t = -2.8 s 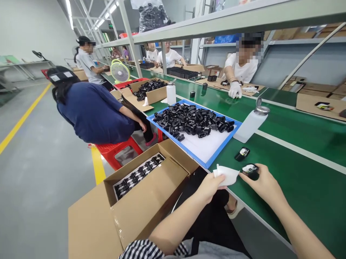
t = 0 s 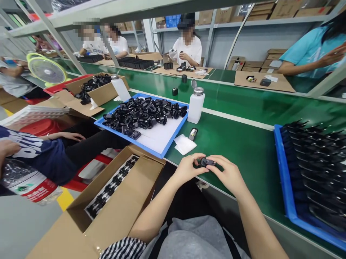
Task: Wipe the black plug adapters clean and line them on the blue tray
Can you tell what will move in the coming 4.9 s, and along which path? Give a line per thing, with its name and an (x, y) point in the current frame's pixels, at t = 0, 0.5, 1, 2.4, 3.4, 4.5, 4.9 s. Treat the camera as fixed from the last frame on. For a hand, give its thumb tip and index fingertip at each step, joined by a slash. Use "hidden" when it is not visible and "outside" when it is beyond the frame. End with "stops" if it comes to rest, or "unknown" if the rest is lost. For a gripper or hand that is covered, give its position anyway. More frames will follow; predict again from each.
black plug adapter body: (201, 163) (204, 165) (211, 165) (211, 158) (213, 156) (215, 139) (215, 139)
black plug adapter body: (175, 91) (175, 91) (175, 91) (175, 91) (175, 91) (204, 98) (226, 104)
black two-pin plug cap: (207, 162) (208, 163) (212, 164) (213, 157) (214, 155) hidden hidden
left hand: (209, 170)/(206, 158) (208, 169)/(207, 160) (205, 168)/(203, 166) (211, 164)/(211, 155) (208, 161)/(206, 158) (204, 144)/(201, 127) (135, 132)/(136, 132)
right hand: (210, 163)/(205, 161) (209, 166)/(205, 160) (210, 166)/(209, 167) (213, 162)/(212, 159) (219, 166)/(216, 161) unknown

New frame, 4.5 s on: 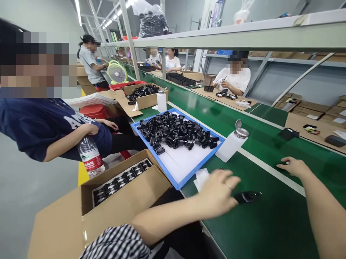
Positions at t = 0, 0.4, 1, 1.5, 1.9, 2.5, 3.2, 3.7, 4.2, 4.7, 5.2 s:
black plug adapter body: (219, 174) (219, 174) (219, 174) (221, 172) (202, 205) (200, 205) (207, 205) stops
black plug adapter body: (266, 160) (287, 174) (218, 224) (228, 213) stops
black two-pin plug cap: (159, 150) (161, 150) (193, 185) outside (234, 226) (207, 205) hidden hidden (206, 203) stops
left hand: (233, 198)/(234, 176) (161, 148)/(162, 148) (216, 214)/(220, 215) (222, 176)/(221, 169) (202, 211)/(207, 199) (201, 212)/(203, 197) (199, 209)/(199, 206) (198, 210)/(198, 206) (200, 211)/(198, 204) (201, 211)/(198, 206) (200, 215)/(198, 203)

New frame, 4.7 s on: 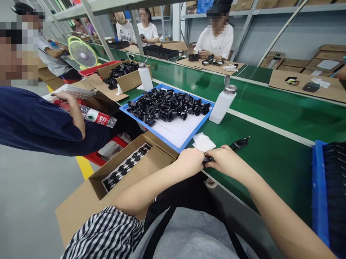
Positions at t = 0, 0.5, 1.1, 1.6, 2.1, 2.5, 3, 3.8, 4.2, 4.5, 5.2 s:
white wiping cloth: (203, 142) (203, 142) (203, 142) (203, 142) (203, 142) (205, 140) (222, 150) (207, 157) (224, 157) (208, 151) (209, 140)
black plug adapter body: (207, 160) (206, 159) (205, 158) (228, 126) (230, 130) stops
black plug adapter body: (224, 159) (224, 159) (224, 159) (224, 159) (224, 159) (222, 161) (222, 160) (226, 160) (229, 163) (228, 161) (225, 167)
left hand: (202, 162)/(199, 160) (201, 166)/(198, 159) (203, 167)/(203, 155) (199, 158)/(200, 151) (199, 149)/(201, 146) (209, 150)/(210, 144) (217, 150)/(222, 147) (202, 153)/(207, 150) (216, 165)/(225, 159) (204, 146)/(208, 143) (169, 116)/(169, 115)
right hand: (207, 163)/(208, 162) (206, 163)/(207, 162) (204, 164)/(206, 161) (227, 129)/(231, 127) (224, 130)/(224, 127) (215, 166)/(228, 154) (214, 163)/(222, 154) (218, 162)/(226, 153) (218, 164)/(226, 155) (219, 162)/(228, 154) (213, 167)/(226, 160)

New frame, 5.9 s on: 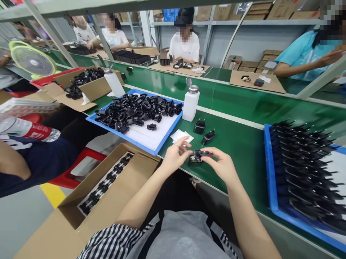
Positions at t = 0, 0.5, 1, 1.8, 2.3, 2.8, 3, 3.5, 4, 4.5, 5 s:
black plug adapter body: (208, 137) (208, 137) (208, 137) (208, 137) (208, 137) (208, 137) (208, 137) (208, 137) (208, 137) (206, 132) (234, 146)
black plug adapter body: (200, 127) (200, 127) (200, 127) (200, 127) (200, 127) (200, 127) (200, 127) (200, 127) (200, 127) (206, 127) (231, 137)
black plug adapter body: (195, 158) (192, 161) (196, 160) (199, 161) (198, 159) (203, 156) (194, 158) (198, 157) (214, 140) (207, 138) (235, 157)
black two-pin plug cap: (203, 153) (197, 157) (197, 157) (200, 159) (199, 157) (203, 155) (195, 156) (199, 157) hidden hidden hidden
left hand: (189, 151)/(191, 140) (195, 165)/(194, 153) (195, 163)/(194, 160) stops
right hand: (201, 156)/(200, 152) (198, 160)/(195, 155) (200, 161)/(195, 155) (200, 164)/(194, 159) (200, 163)/(194, 159) (197, 164)/(192, 156) (197, 163)/(195, 156) (197, 163)/(197, 161) (211, 148)/(213, 134) (203, 144)/(211, 123) (226, 174)/(246, 128)

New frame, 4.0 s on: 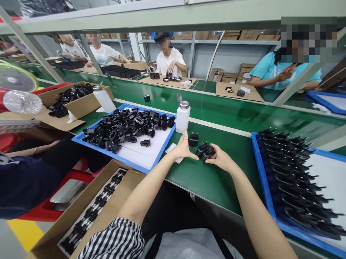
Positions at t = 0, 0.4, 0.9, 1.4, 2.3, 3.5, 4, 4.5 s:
black plug adapter body: (202, 149) (201, 145) (228, 161) outside (313, 171) hidden hidden hidden
black plug adapter body: (193, 140) (200, 139) (227, 151) outside (313, 165) hidden hidden hidden
black plug adapter body: (209, 153) (202, 151) (227, 173) outside (313, 177) hidden hidden hidden
black plug adapter body: (146, 98) (146, 98) (146, 98) (146, 98) (146, 98) (146, 98) (146, 98) (197, 97)
left hand: (199, 159)/(186, 130) (206, 163)/(198, 134) (230, 183)/(224, 141) outside (209, 183)/(206, 184) (206, 185)/(210, 186) (179, 167)/(182, 170) unknown
right hand: (207, 160)/(207, 145) (198, 157)/(204, 135) (225, 193)/(237, 142) outside (301, 179)/(299, 159) unknown

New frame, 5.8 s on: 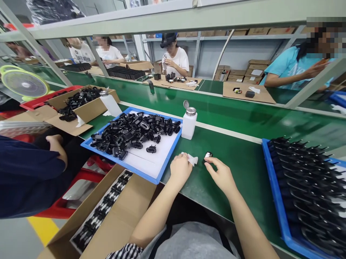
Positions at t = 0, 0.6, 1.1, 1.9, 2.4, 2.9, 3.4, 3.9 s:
white wiping cloth: (191, 159) (187, 169) (188, 186) (190, 107) stops
black plug adapter body: (208, 158) (207, 158) (207, 158) (209, 158) (210, 157) (204, 165) (186, 171) (187, 172)
left hand: (188, 160)/(188, 158) (181, 163)/(180, 157) (168, 173)/(171, 169) unknown
right hand: (207, 162)/(203, 160) (196, 168)/(191, 163) (195, 183)/(186, 180) (191, 108)/(188, 103) stops

